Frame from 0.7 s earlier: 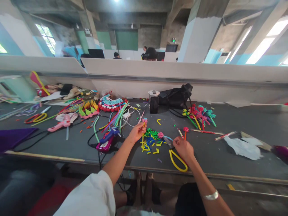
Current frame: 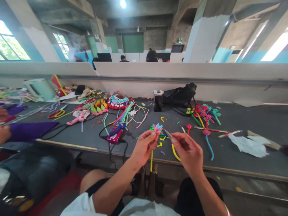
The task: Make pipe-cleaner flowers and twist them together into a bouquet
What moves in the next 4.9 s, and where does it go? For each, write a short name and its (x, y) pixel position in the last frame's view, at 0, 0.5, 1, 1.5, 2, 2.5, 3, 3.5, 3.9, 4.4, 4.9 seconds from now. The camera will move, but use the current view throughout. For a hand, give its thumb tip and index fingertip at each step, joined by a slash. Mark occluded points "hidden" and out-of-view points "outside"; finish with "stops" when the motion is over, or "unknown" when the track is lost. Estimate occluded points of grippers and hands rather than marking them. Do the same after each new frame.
pink and blue pipe-cleaner flower with yellow stem: (157, 130) (161, 152) (172, 212) outside outside outside outside outside outside outside (165, 215)
left hand: (157, 133)/(157, 136) (161, 157)/(161, 161) outside outside outside outside outside outside outside outside outside/(161, 215)
right hand: (173, 139)/(173, 135) (167, 158)/(164, 156) outside outside outside outside outside outside outside outside outside

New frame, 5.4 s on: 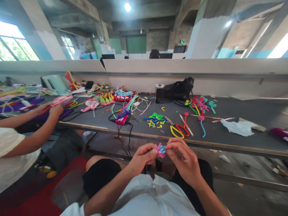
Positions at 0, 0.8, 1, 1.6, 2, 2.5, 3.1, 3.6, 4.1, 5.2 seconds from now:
pink and blue pipe-cleaner flower with yellow stem: (160, 151) (160, 148) (158, 147) (160, 151) (159, 149) (158, 150) (159, 152) (159, 151) (153, 142) (149, 119)
left hand: (158, 150)/(158, 155) (157, 147)/(157, 152) (156, 146)/(156, 152) (158, 148)/(156, 155) (156, 147)/(155, 153) (157, 148)/(156, 154) (157, 148)/(155, 157) (157, 147)/(156, 156) (151, 143)/(150, 149) (150, 123)/(148, 123)
right hand: (168, 150)/(166, 151) (169, 148)/(166, 151) (170, 148)/(168, 146) (168, 150)/(166, 153) (168, 148)/(165, 151) (167, 149)/(164, 150) (167, 151)/(165, 154) (167, 150)/(165, 152) (172, 164)/(172, 170) unknown

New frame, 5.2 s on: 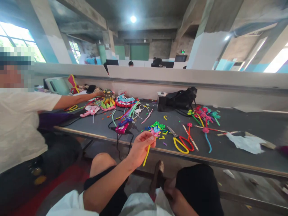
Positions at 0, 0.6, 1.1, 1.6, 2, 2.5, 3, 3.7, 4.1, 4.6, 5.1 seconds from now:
pink and blue pipe-cleaner flower with yellow stem: (155, 133) (158, 116) (162, 120) (163, 122) (163, 122) (163, 123) (163, 122) (164, 124) stops
left hand: (155, 138)/(153, 137) (159, 118)/(157, 119) (162, 121)/(160, 123) (163, 124)/(161, 125) (164, 125)/(163, 125) (164, 125)/(162, 125) (163, 125)/(162, 125) (163, 126)/(163, 125) (163, 125)/(163, 125) (163, 126)/(163, 127) (163, 126)/(162, 127)

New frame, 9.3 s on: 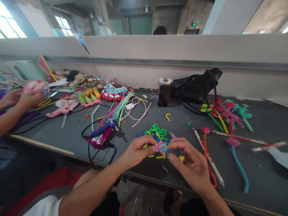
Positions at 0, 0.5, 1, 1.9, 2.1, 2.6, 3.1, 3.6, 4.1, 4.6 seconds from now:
right hand: (170, 154)/(169, 149) (170, 153)/(168, 153) (172, 152)/(167, 153) (171, 152)/(168, 156) (171, 152)/(167, 153) (173, 150)/(170, 148) (171, 151)/(168, 151) (171, 152)/(168, 153) (171, 150)/(168, 151) (173, 151)/(170, 149)

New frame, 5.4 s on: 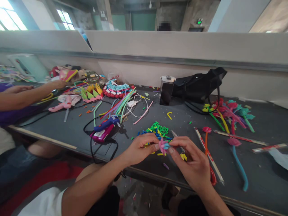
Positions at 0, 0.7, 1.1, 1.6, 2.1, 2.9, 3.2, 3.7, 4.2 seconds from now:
pink and blue pipe-cleaner flower with yellow stem: (163, 146) (155, 133) (145, 159) (156, 165) (158, 171) (154, 167) (154, 165) (157, 170) (158, 173)
left hand: (162, 146)/(162, 150) (154, 138)/(155, 139) (147, 165)/(150, 166) (155, 173)/(155, 171) (158, 177)/(158, 176) (153, 173)/(156, 172) (153, 173)/(155, 172) (155, 177)/(157, 176) (157, 179)/(157, 179)
right hand: (171, 149)/(170, 146) (169, 141)/(170, 136) (166, 167)/(165, 158) (165, 174)/(163, 167) (168, 175)/(165, 177) (173, 173)/(169, 167) (166, 174)/(163, 168) (166, 176)/(163, 174) (166, 177)/(164, 177)

